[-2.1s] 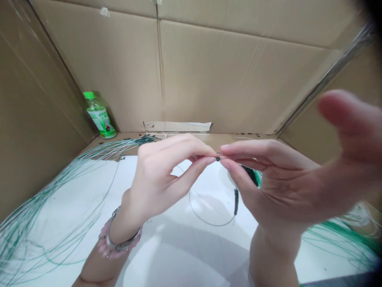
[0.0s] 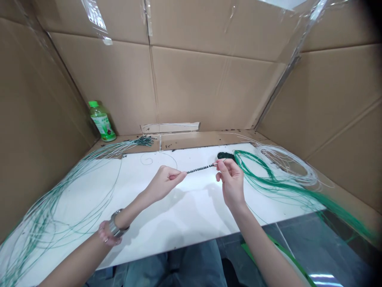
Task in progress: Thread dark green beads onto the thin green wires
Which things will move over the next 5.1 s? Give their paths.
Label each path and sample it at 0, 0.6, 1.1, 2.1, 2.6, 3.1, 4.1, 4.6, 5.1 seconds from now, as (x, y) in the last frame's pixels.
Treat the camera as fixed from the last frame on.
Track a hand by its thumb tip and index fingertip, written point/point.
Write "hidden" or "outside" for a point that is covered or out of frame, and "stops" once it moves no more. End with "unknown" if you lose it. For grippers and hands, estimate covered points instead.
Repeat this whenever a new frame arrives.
beaded green and white wire strand: (187, 173) (185, 186) (200, 176) (195, 176) (197, 170) (198, 171) (187, 127) (122, 144) (74, 157)
left hand: (185, 173)/(168, 179) (186, 176)/(179, 193) (203, 172)/(203, 182) (200, 169)/(195, 179) (200, 168)/(195, 178) (201, 166)/(197, 176) (142, 156)/(135, 177) unknown
right hand: (219, 162)/(218, 165) (209, 165)/(209, 169) (204, 168)/(202, 170) (200, 173)/(201, 174) (199, 171)/(197, 169) (199, 171)/(198, 173) (243, 91)/(244, 95) unknown

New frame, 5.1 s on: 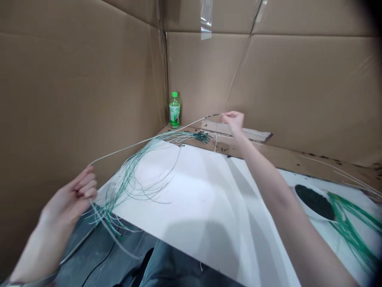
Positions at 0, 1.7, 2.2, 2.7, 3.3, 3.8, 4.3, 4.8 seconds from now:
beaded green and white wire strand: (158, 136) (134, 152) (125, 168) (139, 156) hidden hidden hidden hidden
left hand: (84, 178)/(85, 173) (126, 156)/(129, 160) (100, 207)/(92, 219) (110, 194)/(110, 198) (324, 229)/(321, 222) outside outside (377, 257)/(370, 248)
right hand: (224, 111)/(223, 112) (138, 138)/(138, 140) (145, 138)/(146, 140) (168, 145)/(168, 144) outside outside outside outside

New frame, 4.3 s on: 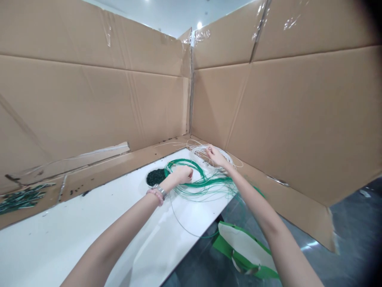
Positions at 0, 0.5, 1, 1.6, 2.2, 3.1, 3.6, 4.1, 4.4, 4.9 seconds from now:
thin green wire: (194, 176) (191, 177) (191, 176) (190, 151) (195, 127) (203, 123) (159, 113) outside hidden hidden
thin white wire: (204, 146) (203, 136) (206, 133) (210, 129) (199, 154) (204, 101) (151, 86) hidden hidden hidden
left hand: (192, 181)/(192, 176) (189, 184)/(188, 180) (190, 182)/(189, 178) (193, 153)/(192, 151) (187, 108)/(192, 109) (157, 96)/(163, 98) (99, 117)/(108, 124) unknown
right hand: (204, 152)/(203, 149) (207, 138)/(206, 137) unknown

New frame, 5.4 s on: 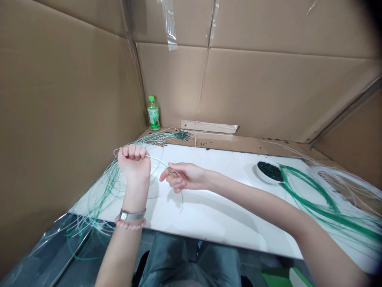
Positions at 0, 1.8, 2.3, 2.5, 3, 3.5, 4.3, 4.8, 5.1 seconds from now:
thin green wire: (158, 161) (207, 153) (199, 157) (199, 159) (183, 157) (181, 155) stops
pinch of dark green beads: hidden hidden hidden hidden hidden (267, 167) (232, 162) stops
right hand: (167, 166)/(162, 181) (269, 158)/(283, 171) (223, 170)/(223, 172) (216, 171)/(217, 171) (263, 167)/(263, 164) (262, 167)/(263, 165) (230, 161)/(230, 160) (230, 162)/(231, 161) unknown

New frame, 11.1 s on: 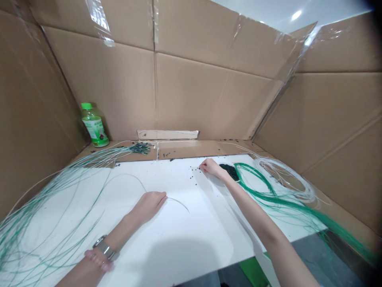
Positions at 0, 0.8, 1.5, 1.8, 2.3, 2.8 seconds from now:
right hand: (198, 166)/(199, 163) (197, 165)/(198, 163) (199, 179)/(200, 176) (200, 175)/(200, 174) (200, 175)/(202, 175) (201, 180)/(202, 177)

